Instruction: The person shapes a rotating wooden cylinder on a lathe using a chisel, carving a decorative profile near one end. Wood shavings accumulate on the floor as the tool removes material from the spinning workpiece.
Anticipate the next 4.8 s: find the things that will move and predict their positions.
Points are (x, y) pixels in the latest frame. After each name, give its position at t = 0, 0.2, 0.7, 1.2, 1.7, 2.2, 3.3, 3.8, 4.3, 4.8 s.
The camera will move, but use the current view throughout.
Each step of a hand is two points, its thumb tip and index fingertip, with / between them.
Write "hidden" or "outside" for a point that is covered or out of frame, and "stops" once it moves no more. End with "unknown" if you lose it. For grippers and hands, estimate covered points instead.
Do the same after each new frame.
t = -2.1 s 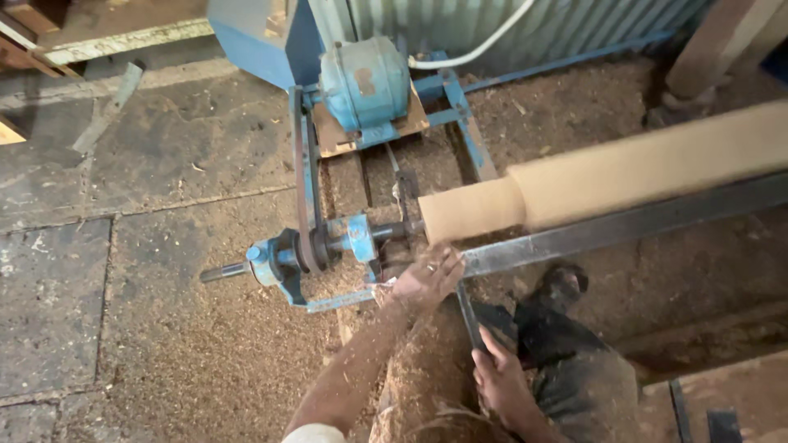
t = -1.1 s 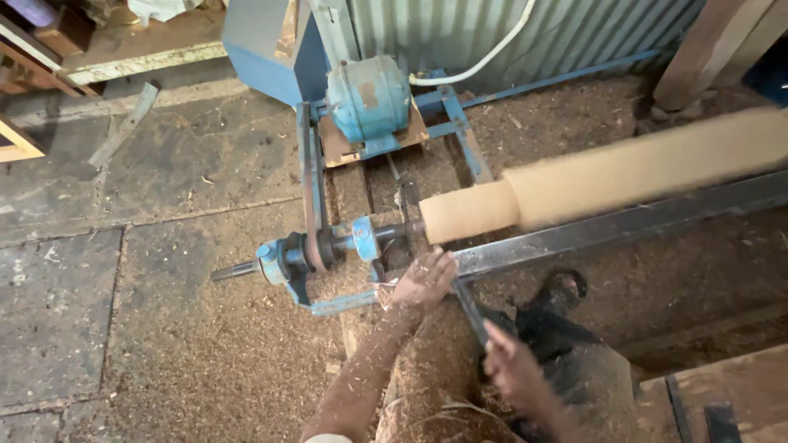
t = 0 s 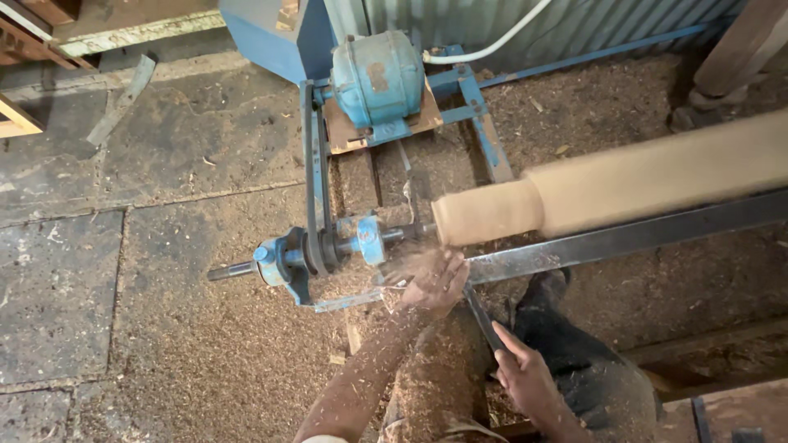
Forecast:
long dark steel turning chisel: (484, 320) (484, 320) (481, 327) (479, 328) (483, 321) (483, 315) (478, 326) (479, 319) (493, 336) (486, 316)
right hand: (496, 355)/(494, 326) (498, 354)/(494, 324) (488, 357)/(489, 331) (483, 364)/(487, 336) (492, 348)/(495, 330) (497, 343)/(493, 317) (480, 358)/(485, 333) (489, 356)/(489, 329) (507, 361)/(500, 337) (499, 351)/(495, 322)

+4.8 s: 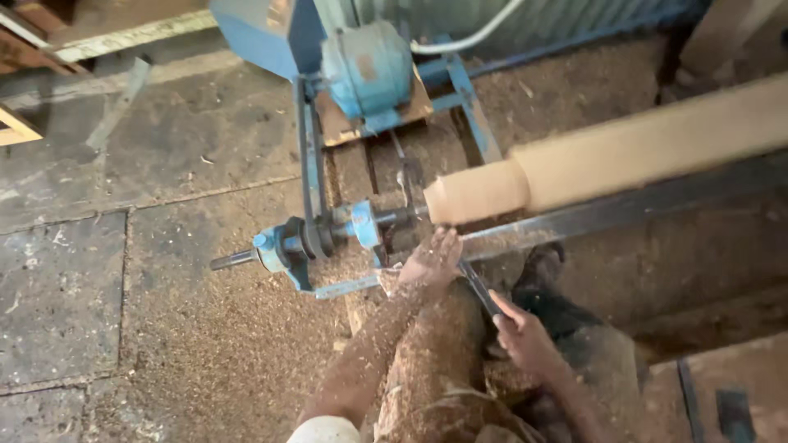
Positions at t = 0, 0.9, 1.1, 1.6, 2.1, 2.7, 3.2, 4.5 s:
long dark steel turning chisel: (480, 293) (474, 299) (476, 298) (479, 291) (483, 288) (466, 295) (508, 303) (476, 310)
left hand: (461, 275)/(461, 242) (449, 266)/(462, 244) (449, 269)/(461, 244) (457, 267)/(458, 238) (459, 270)/(453, 239) (381, 318)/(376, 285) (510, 318)/(505, 329) (464, 274)/(476, 253)
right hand: (493, 326)/(489, 299) (484, 330)/(485, 306) (487, 329)/(487, 303) (490, 322)/(489, 297) (498, 314)/(492, 289) (490, 341)/(492, 310) (523, 355)/(538, 326) (480, 341)/(485, 318)

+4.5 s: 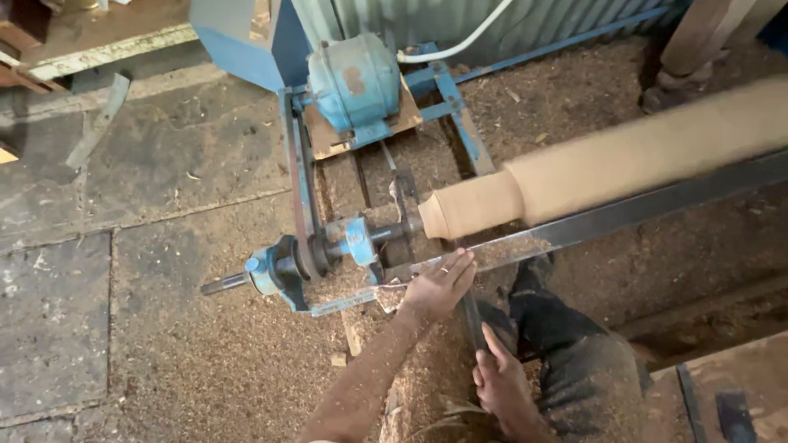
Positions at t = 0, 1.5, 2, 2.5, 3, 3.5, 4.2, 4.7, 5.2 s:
long dark steel turning chisel: (473, 320) (479, 319) (491, 311) (498, 306) (498, 304) (491, 306) (505, 299) (490, 302) (508, 297)
left hand: (460, 285)/(471, 263) (464, 283)/(474, 261) (474, 279)/(486, 257) (472, 277)/(485, 253) (472, 279)/(485, 257) (471, 275)/(481, 255) (476, 275)/(488, 254) stops
right hand: (479, 351)/(482, 327) (488, 351)/(488, 322) (497, 346)/(498, 322) (513, 339)/(510, 314) (514, 341)/(509, 312) (503, 339)/(501, 315) (522, 333)/(516, 305) (492, 340)/(493, 317) (524, 329)/(516, 303)

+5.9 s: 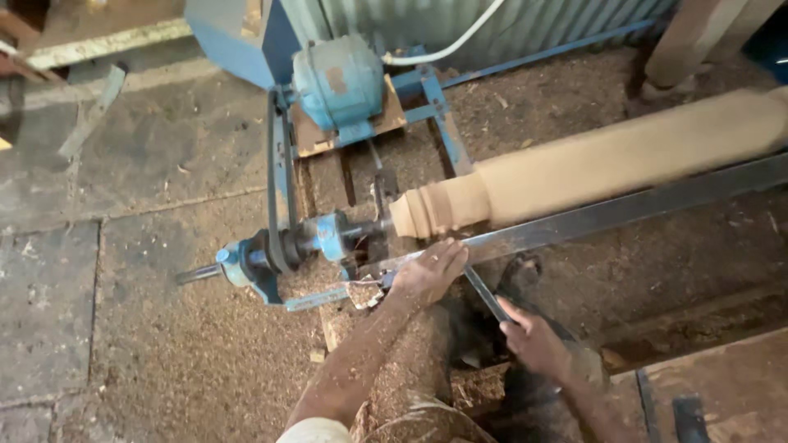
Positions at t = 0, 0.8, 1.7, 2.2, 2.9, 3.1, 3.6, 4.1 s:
long dark steel turning chisel: (485, 294) (487, 298) (474, 310) (479, 297) (509, 294) stops
left hand: (456, 271)/(458, 252) (459, 268)/(471, 248) (458, 271)/(470, 252) (463, 267)/(478, 246) (484, 263)/(498, 242) stops
right hand: (504, 329)/(499, 302) (501, 331)/(500, 304) (476, 338)/(480, 316) (486, 331)/(486, 308) (517, 327)/(515, 302) (515, 331)/(514, 306) (514, 331)/(513, 303) (523, 323)/(513, 297)

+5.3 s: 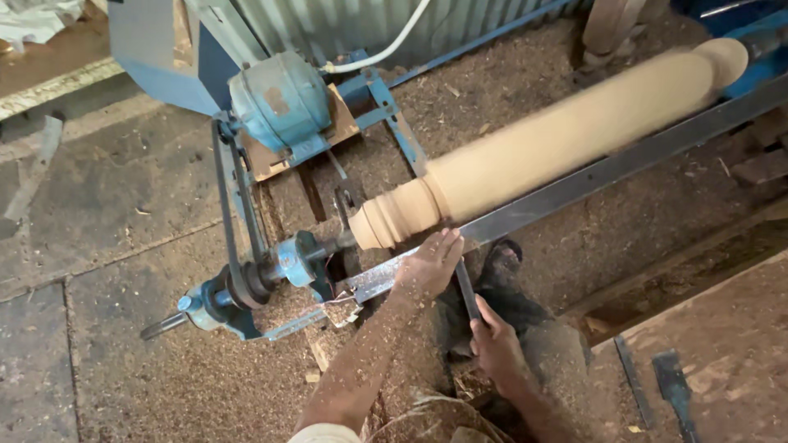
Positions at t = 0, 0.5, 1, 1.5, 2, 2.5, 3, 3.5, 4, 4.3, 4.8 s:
long dark steel turning chisel: (468, 293) (472, 290) (486, 281) (477, 288) (466, 292) (461, 293) (459, 301) (541, 360) (452, 307) (458, 304) (466, 301)
left hand: (449, 258)/(457, 239) (450, 257)/(456, 236) (450, 264)/(457, 241) (451, 257)/(458, 237) (465, 256)/(453, 235) (462, 260)/(453, 235) (456, 268)/(455, 250) (523, 359)/(508, 346) (431, 288)/(449, 264) stops
right hand: (471, 325)/(473, 300) (480, 317)/(479, 291) (510, 309)/(501, 288) (489, 315)/(485, 300) (471, 319)/(470, 298) (467, 317)/(469, 297) (462, 321)/(455, 307) (546, 388)/(550, 365) (458, 344)/(455, 326) (468, 337)/(468, 313) (479, 332)/(479, 307)

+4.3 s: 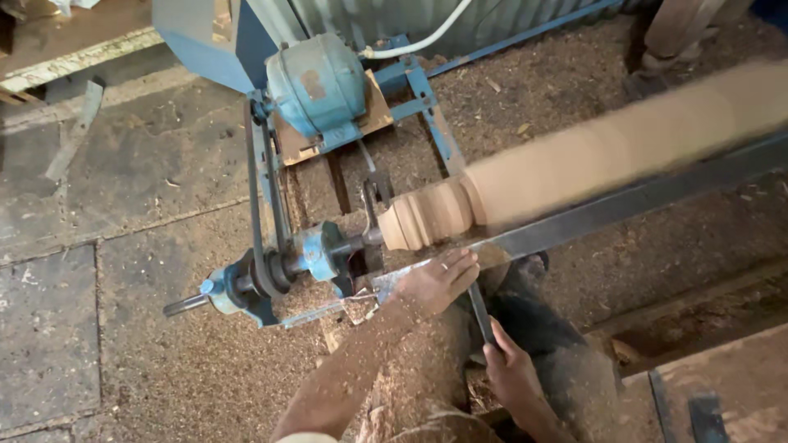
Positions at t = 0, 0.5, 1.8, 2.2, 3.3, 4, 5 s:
long dark steel turning chisel: (480, 313) (488, 310) (498, 295) (500, 293) (469, 311) (465, 305) (456, 316)
left hand: (454, 290)/(475, 267) (452, 290)/(475, 265) (426, 302)/(459, 259) (460, 298)/(468, 261) (433, 287)/(449, 263) (439, 280)/(450, 254) (443, 281)/(460, 257)
right hand: (487, 348)/(489, 323) (499, 344)/(500, 317) (521, 323)/(516, 294) (521, 311)/(514, 284) (482, 337)/(482, 314) (473, 336)/(471, 314) (457, 336)/(464, 319)

